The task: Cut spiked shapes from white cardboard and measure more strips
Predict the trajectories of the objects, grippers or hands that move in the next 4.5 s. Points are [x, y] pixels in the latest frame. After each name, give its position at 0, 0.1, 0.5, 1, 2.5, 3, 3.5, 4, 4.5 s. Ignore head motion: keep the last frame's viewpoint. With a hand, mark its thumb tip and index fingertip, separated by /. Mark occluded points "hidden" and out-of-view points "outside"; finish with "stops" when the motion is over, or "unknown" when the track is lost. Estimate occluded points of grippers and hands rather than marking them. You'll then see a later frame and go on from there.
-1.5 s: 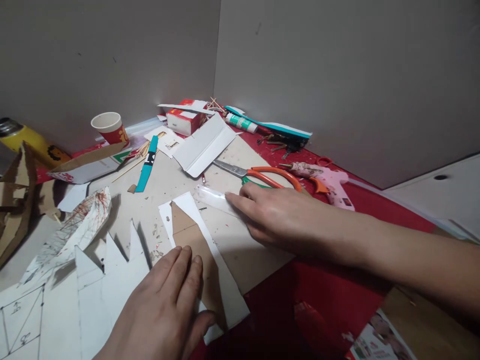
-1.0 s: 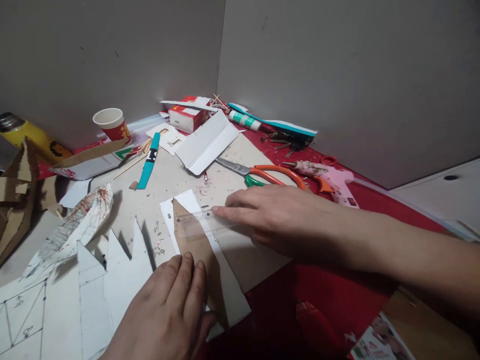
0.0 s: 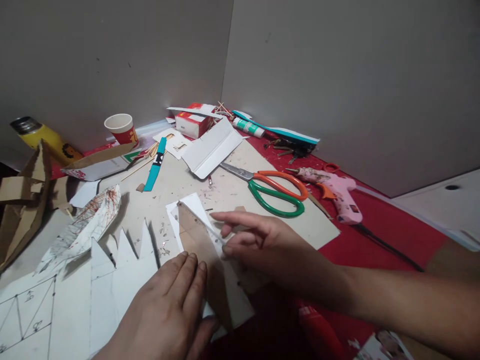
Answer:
clear plastic ruler: [217, 243] [213, 253] [211, 254] [214, 255] [215, 257] [213, 254] [212, 256] stops
pointed brown cardboard piece: [204, 259] [204, 259] [203, 260] [203, 259] [173, 256] [175, 253] [172, 256] [170, 256] [169, 252]
left hand: [209, 312]/[207, 269] [206, 310]/[206, 270] [199, 303]/[206, 270] [199, 302]/[207, 257] [192, 293]/[188, 251] [194, 295]/[190, 245] [192, 293]/[180, 246] [192, 291]/[196, 247] [192, 289]/[189, 243]
right hand: [225, 253]/[208, 222] [225, 266]/[205, 239] [209, 250]/[199, 231] [211, 249]/[199, 224] [211, 246]/[195, 213] stops

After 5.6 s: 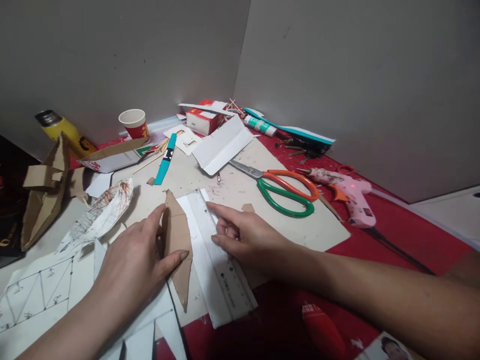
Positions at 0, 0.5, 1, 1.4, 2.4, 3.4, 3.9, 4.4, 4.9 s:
clear plastic ruler: [220, 250] [220, 250] [222, 250] [231, 217] [216, 238] [217, 235] stops
pointed brown cardboard piece: [177, 245] [180, 246] [184, 243] [187, 253] stops
left hand: [176, 246]/[165, 210] [180, 240]/[165, 231] [170, 220]/[164, 209] [176, 224]/[174, 217] [177, 231]/[180, 217] [176, 238]/[180, 223] [178, 240]/[183, 218] [176, 241]/[181, 219] [175, 239]/[175, 223]
right hand: [216, 236]/[203, 204] [216, 237]/[204, 206] [216, 235]/[204, 205] [232, 209]/[219, 185] [225, 250]/[204, 226] [225, 244]/[206, 223] stops

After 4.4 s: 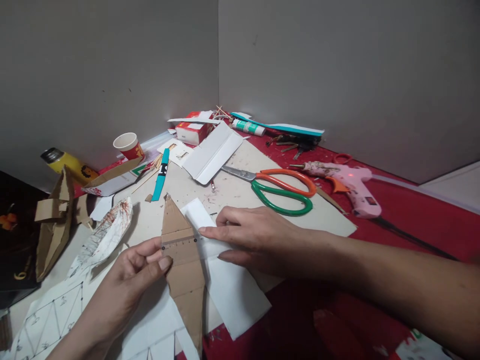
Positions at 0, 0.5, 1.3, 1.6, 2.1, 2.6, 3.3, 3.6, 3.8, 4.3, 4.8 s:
clear plastic ruler: [215, 246] [215, 245] [233, 223] [232, 229] [231, 232] [228, 233] [223, 232] stops
pointed brown cardboard piece: [185, 268] [184, 267] [162, 251] [157, 247] [152, 248] stops
creased white cardboard panel: [213, 152] [213, 152] [213, 152] [213, 152] [213, 152] [213, 152] [213, 152] [213, 152] [210, 148] [195, 159] [204, 166]
red pencil with eraser: [212, 185] [212, 185] [212, 185] [212, 185] [212, 185] [212, 185] [212, 185] [212, 185] [212, 183] [211, 174] [240, 226]
left hand: [172, 259]/[177, 235] [171, 257]/[171, 240] [155, 237]/[150, 224] [152, 238]/[142, 217] [217, 312]/[214, 265] [217, 315]/[217, 267] [215, 312]/[216, 265] [214, 312]/[220, 267] [212, 310]/[222, 269] [209, 307]/[220, 269] [215, 316]/[219, 272]
right hand: [225, 253]/[201, 235] [226, 254]/[201, 235] [236, 229]/[215, 216] [234, 236]/[215, 224] [235, 239]/[217, 229] [235, 236]/[219, 229] [240, 236]/[221, 226] [230, 188]/[220, 189] [213, 183]/[211, 185] [201, 176]/[198, 178] [235, 234]/[229, 227]

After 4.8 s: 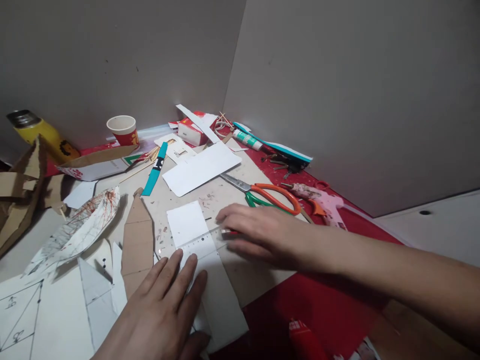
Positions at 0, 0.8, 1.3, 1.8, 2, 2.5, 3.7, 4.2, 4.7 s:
clear plastic ruler: [221, 237] [233, 231] [230, 242] [215, 261] [213, 259] [224, 248] [255, 231] [259, 229] [249, 233]
white rectangular cardboard strip: [205, 274] [202, 274] [204, 276] [200, 275] [202, 276] [209, 277] [225, 253] [216, 272] [208, 280]
red pencil with eraser: [236, 234] [247, 219] [241, 219] [239, 226] [223, 257] [242, 239] [269, 222] [272, 220] [257, 212]
left hand: [197, 323]/[206, 278] [191, 330]/[202, 282] [162, 248]/[167, 238] [165, 229]/[169, 213] [173, 227]/[170, 221] [174, 218]/[162, 222] [211, 308]/[211, 251] [211, 325]/[217, 265] [204, 347]/[207, 280]
right hand: [231, 241]/[224, 233] [228, 236]/[226, 230] [221, 243]/[219, 231] [213, 243]/[217, 241] [210, 278]/[202, 235] [227, 254]/[218, 248] [248, 233]/[243, 242] [246, 226]/[241, 234] [231, 218]/[232, 231]

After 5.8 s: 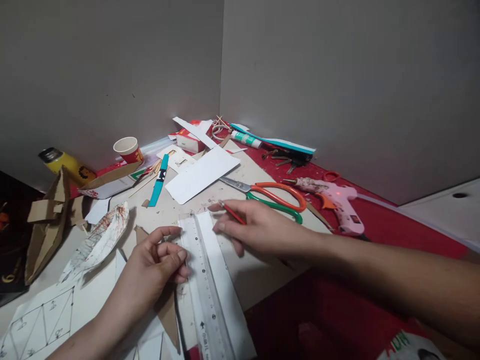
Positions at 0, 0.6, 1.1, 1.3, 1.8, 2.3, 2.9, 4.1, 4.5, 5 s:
clear plastic ruler: [205, 285] [210, 281] [208, 283] [209, 285] [210, 283] [212, 286] [216, 285] [227, 241] stops
red pencil with eraser: [237, 217] [233, 223] [227, 238] [226, 239] [229, 241] [232, 243] [228, 243] [243, 244] stops
left hand: [194, 249]/[181, 233] [206, 297]/[214, 252] [215, 308]/[209, 250] [215, 307]/[209, 248] [214, 307]/[211, 247] [208, 300]/[211, 248] [213, 317]/[212, 252] [201, 293]/[200, 245] [198, 307]/[202, 272] [203, 309]/[206, 271]
right hand: [214, 227]/[208, 223] [220, 224]/[212, 226] [221, 254]/[205, 224] [221, 256]/[205, 226] [223, 257]/[207, 229] [222, 256]/[206, 227] [222, 257]/[206, 229] [254, 242]/[229, 239] [256, 240]/[231, 239] unknown

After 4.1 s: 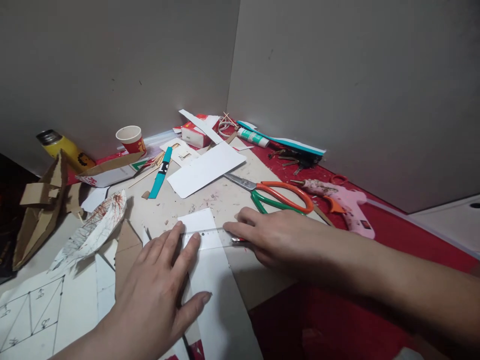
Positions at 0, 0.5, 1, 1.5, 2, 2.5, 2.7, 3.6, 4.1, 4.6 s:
clear plastic ruler: [229, 237] [227, 239] [228, 239] [229, 239] [231, 243] [230, 248] [230, 249] [231, 250] [241, 249] [241, 249]
red pencil with eraser: [245, 241] [247, 241] [248, 241] [249, 241] [239, 244] [248, 250] [247, 252] [249, 248] [274, 232] [254, 196]
left hand: [198, 289]/[200, 239] [195, 304]/[201, 267] [200, 306]/[205, 267] [205, 310]/[206, 263] [214, 334]/[210, 269] [215, 335]/[208, 272] [214, 337]/[206, 274] [218, 337]/[209, 275] [221, 337]/[212, 275] [220, 345]/[211, 276]

